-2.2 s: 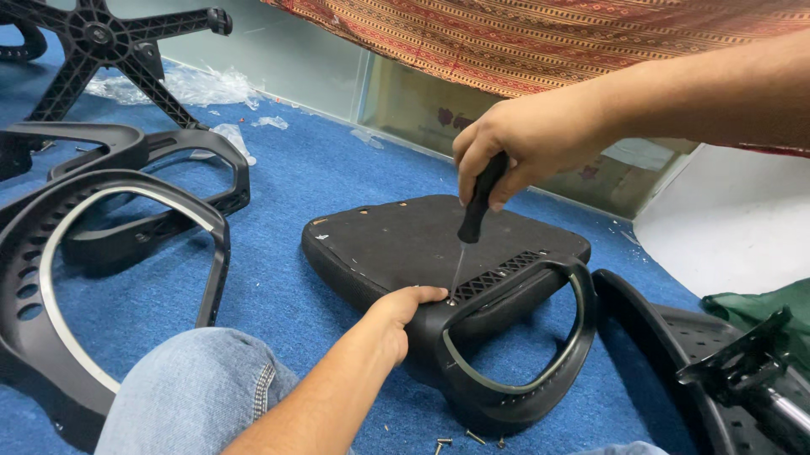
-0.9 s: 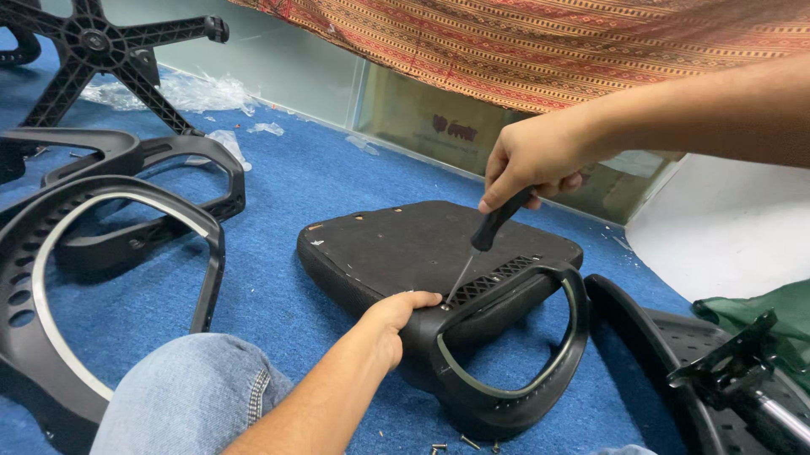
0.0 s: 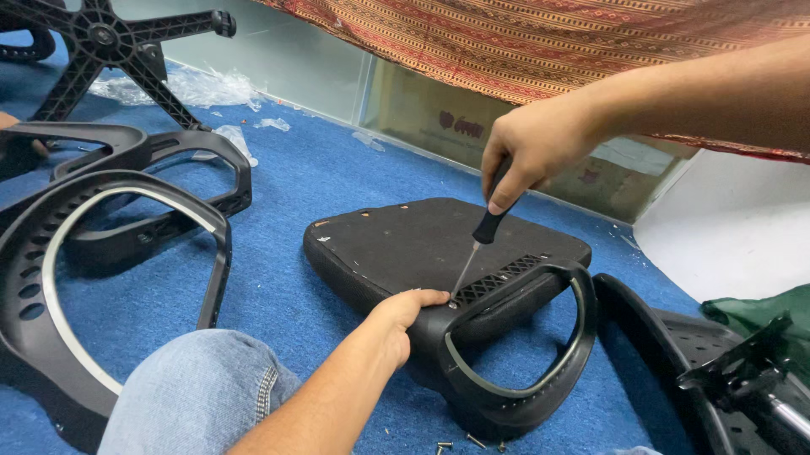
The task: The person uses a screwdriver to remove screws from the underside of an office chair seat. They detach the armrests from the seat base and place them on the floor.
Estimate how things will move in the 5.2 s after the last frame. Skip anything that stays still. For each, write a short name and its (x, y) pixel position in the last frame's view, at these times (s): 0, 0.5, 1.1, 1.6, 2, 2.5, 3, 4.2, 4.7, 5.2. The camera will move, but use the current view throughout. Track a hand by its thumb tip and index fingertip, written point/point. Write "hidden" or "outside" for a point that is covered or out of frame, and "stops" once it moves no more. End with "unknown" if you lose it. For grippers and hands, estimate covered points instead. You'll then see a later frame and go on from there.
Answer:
right hand: (489, 219)/(492, 205) (498, 218)/(517, 213) (491, 235)/(482, 218) (477, 196)/(515, 208) (487, 225)/(482, 207) (488, 200)/(540, 202) (499, 195)/(537, 206) (474, 173)/(540, 200) (481, 214)/(444, 188) (485, 198)/(461, 156)

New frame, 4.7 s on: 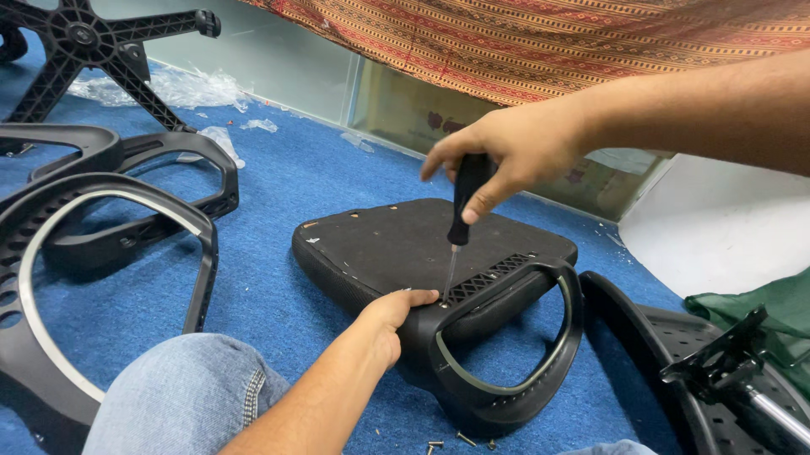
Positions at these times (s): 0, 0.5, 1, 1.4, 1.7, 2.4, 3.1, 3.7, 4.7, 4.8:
black-handled screwdriver: (459, 229) (465, 221) (475, 220) (464, 223) (477, 222) (481, 230) (468, 227) (475, 226) (487, 230) (484, 228)
right hand: (463, 212)/(427, 187) (468, 196)/(444, 154) (466, 189)/(493, 188) (474, 203)/(450, 176) (488, 198)/(476, 193) (470, 205)/(506, 201) (464, 202)/(465, 192) (479, 211)/(479, 198) (480, 198)/(519, 204) (482, 208)/(515, 205)

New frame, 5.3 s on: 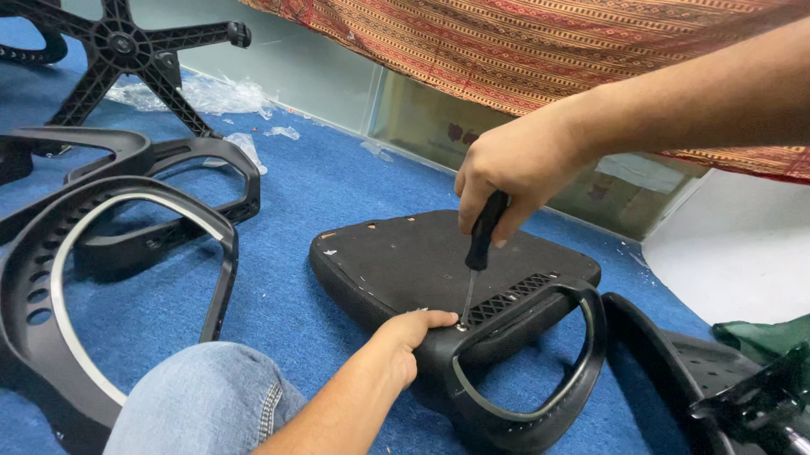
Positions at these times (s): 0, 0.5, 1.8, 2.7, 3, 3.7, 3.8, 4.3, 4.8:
black-handled screwdriver: (478, 252) (488, 245) (488, 248) (583, 396) (545, 388) (479, 381) (473, 388) (484, 421) (531, 335)
black chair seat with attached armrest: (452, 287) (452, 288) (453, 288) (471, 284) (484, 286) (474, 287) (479, 292) (469, 295) (443, 294)
left hand: (454, 316)/(457, 326) (456, 313)/(459, 322) (457, 311)/(460, 323) (455, 307)/(457, 321) (442, 301)/(438, 318) (487, 353)/(471, 387) (463, 331)/(458, 380) (441, 297)/(453, 329) (439, 294)/(438, 323)
right hand: (508, 247)/(476, 239) (479, 208)/(505, 205) (501, 232)/(463, 192) (583, 319)/(584, 332) (546, 285)/(522, 322) (498, 288)/(484, 316) (490, 294)/(473, 324) (483, 328)/(473, 357) (588, 239)/(571, 260)

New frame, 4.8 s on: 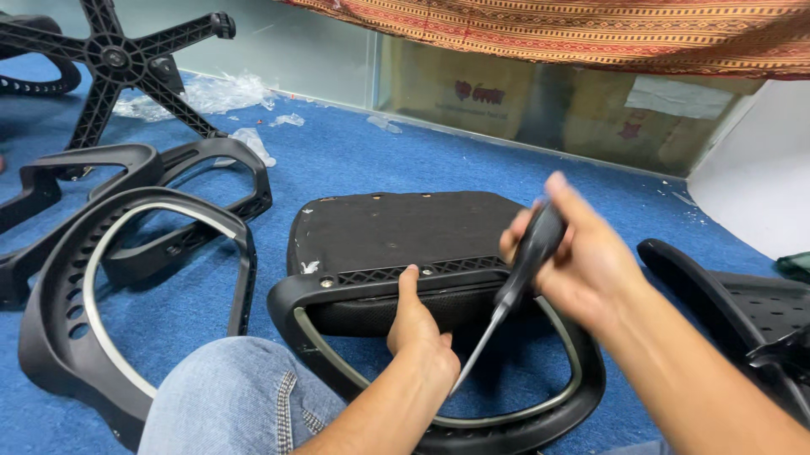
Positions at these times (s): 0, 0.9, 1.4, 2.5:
black-handled screwdriver: (509, 296) (453, 187) (441, 189) (444, 186)
right hand: (558, 183)/(543, 209) (456, 96)/(463, 117) (457, 75)/(440, 128) (490, 75)/(450, 109)

